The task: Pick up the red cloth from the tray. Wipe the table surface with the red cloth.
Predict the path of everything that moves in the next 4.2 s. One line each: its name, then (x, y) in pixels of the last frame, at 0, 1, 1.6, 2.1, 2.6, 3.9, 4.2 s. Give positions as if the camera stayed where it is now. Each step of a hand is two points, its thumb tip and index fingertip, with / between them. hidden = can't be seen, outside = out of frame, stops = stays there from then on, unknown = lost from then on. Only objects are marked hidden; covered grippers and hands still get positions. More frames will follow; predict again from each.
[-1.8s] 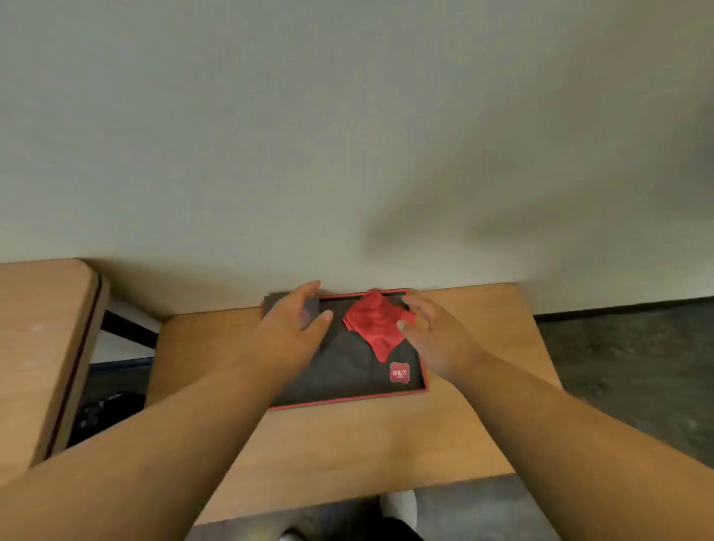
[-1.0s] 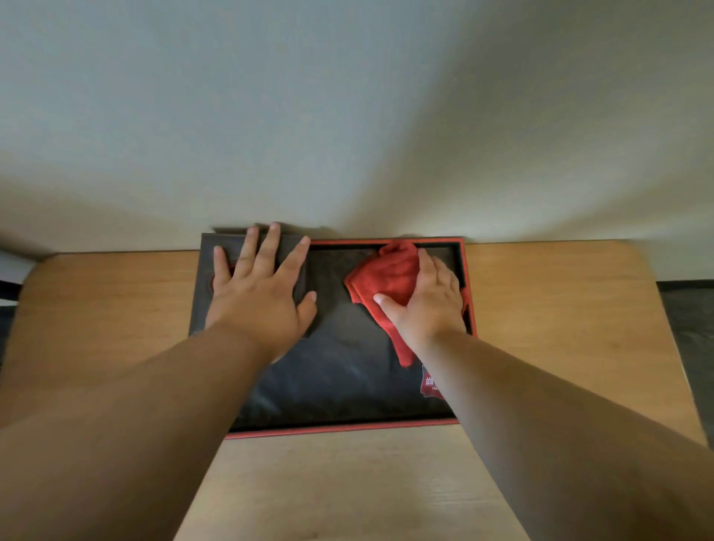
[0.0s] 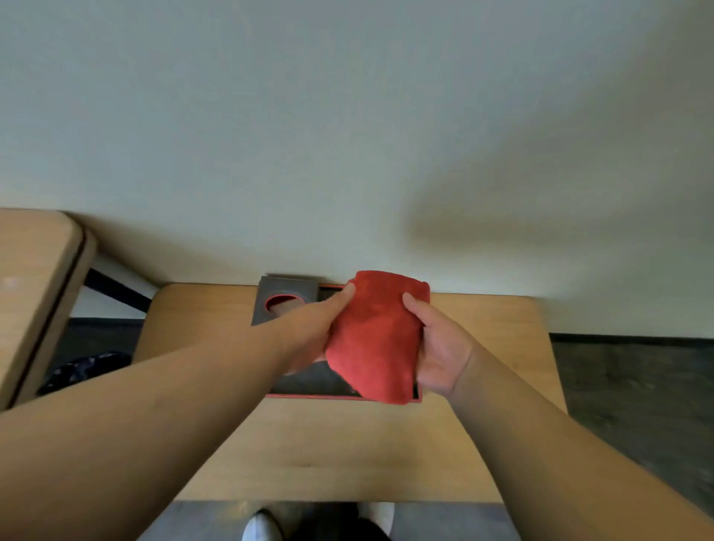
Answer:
red cloth: (377, 336) hidden outside outside outside outside outside

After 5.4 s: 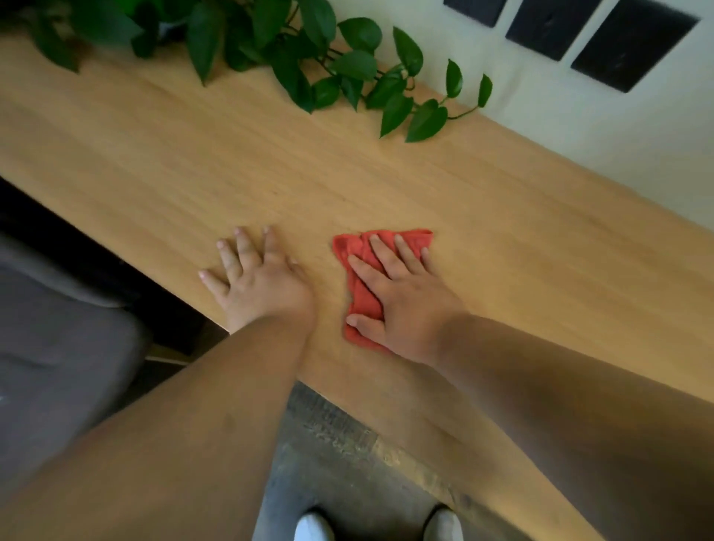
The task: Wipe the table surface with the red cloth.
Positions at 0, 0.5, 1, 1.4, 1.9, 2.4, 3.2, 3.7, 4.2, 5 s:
red cloth: (382, 281) (370, 303) (514, 423) (365, 280) (395, 266) (658, 421) (315, 230) (345, 335) (589, 393) (326, 261)
left hand: (286, 260)/(263, 226) (290, 256)/(274, 224) (292, 259)/(275, 228) (290, 260)/(277, 227) (307, 254)/(273, 226) (326, 255)/(282, 226) (223, 245)/(221, 215) (297, 278)/(275, 247) (345, 330)/(290, 254) (259, 256)/(269, 221)
right hand: (348, 316)/(352, 250) (366, 343)/(344, 289) (491, 481)/(477, 391) (331, 310)/(343, 248) (362, 286)/(376, 234) (618, 417)/(651, 376) (277, 252)/(288, 203) (326, 361)/(303, 326) (554, 399)/(574, 349) (271, 269)/(310, 228)

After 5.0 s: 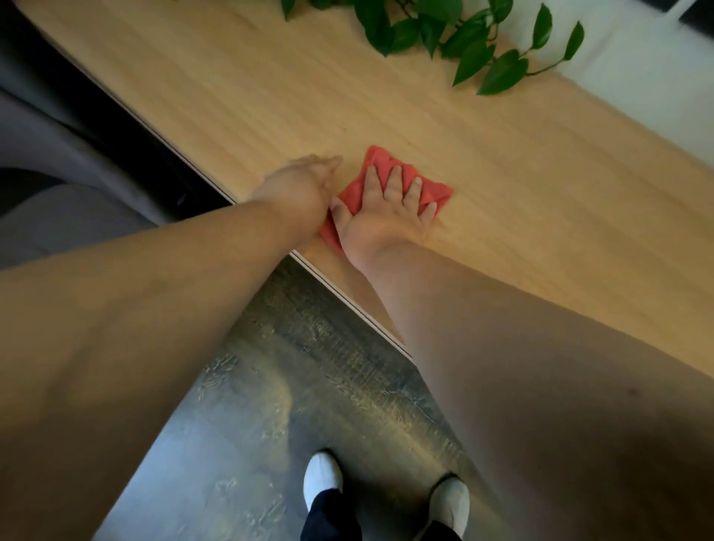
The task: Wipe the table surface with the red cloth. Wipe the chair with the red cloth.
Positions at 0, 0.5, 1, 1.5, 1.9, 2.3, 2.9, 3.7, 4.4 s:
red cloth: (385, 199) (458, 269) (566, 380) (554, 400) (655, 422) outside outside outside (62, 286)
left hand: (325, 184)/(336, 155) (447, 298)/(444, 249) (560, 396)/(526, 314) (542, 387)/(494, 373) unknown
right hand: (335, 197)/(372, 167) (445, 294)/(451, 246) (601, 370)/(623, 325) (575, 402)/(549, 390) outside/(672, 386) outside outside outside (14, 297)/(7, 267)

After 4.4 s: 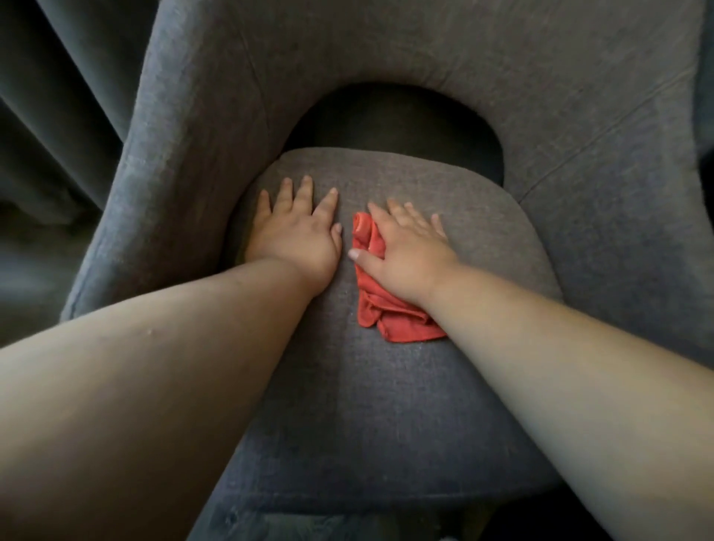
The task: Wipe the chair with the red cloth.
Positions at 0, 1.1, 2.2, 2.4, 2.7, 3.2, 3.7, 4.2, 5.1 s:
red cloth: (393, 281) (400, 223) (390, 184) (380, 214) (417, 397) (397, 177) (392, 357) (413, 186) (408, 217)
left hand: (339, 221)/(330, 185) (337, 221)/(328, 183) (340, 220)/(330, 184) (338, 220)/(327, 182) (337, 218)/(326, 179) (337, 220)/(324, 180) (335, 220)/(324, 180) (359, 231)/(339, 183) outside
right hand: (350, 246)/(372, 204) (409, 163)/(402, 163) (366, 165)/(378, 133) (346, 213)/(346, 173) (408, 440)/(359, 395) (379, 165)/(386, 131) (369, 393)/(339, 336) (375, 175)/(398, 147) (393, 231)/(385, 200)

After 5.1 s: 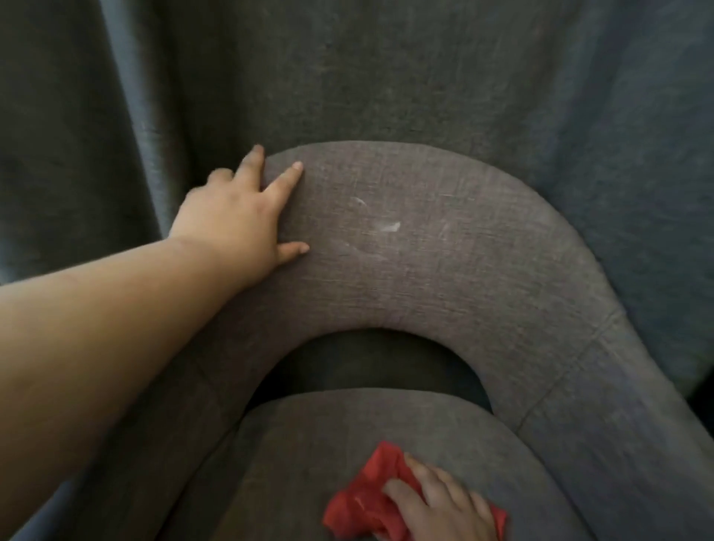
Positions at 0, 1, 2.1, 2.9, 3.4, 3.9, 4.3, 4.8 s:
red cloth: (385, 502) (340, 252) (379, 270) (381, 250) (339, 197) (443, 212) (310, 251) (395, 176)
left hand: (310, 241)/(296, 155) (299, 266)/(293, 160) (299, 266)/(293, 156) (301, 267)/(295, 159) (288, 256)/(286, 165) (298, 268)/(292, 159) (289, 276)/(299, 166) (285, 278)/(296, 165)
right hand: (364, 537)/(357, 473) (325, 302)/(314, 234) (397, 279)/(370, 266) (407, 274)/(368, 249) (312, 223)/(341, 182) (439, 256)/(442, 207) (319, 297)/(303, 247) (410, 227)/(406, 169)

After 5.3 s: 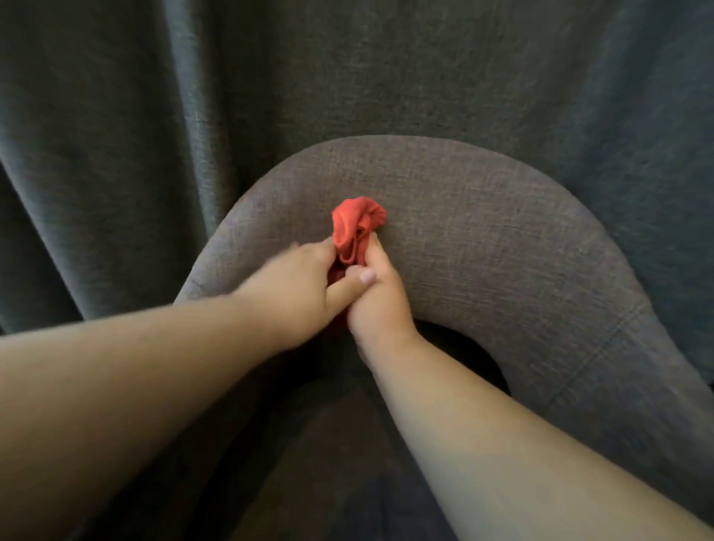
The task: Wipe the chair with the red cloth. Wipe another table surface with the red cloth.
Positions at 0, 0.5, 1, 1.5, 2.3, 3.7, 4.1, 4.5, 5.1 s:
red cloth: (356, 240) (399, 287) hidden hidden hidden hidden hidden hidden hidden
left hand: (373, 264)/(361, 249) (382, 240)/(406, 267) unknown
right hand: (350, 237)/(336, 226) (431, 238)/(399, 254) unknown

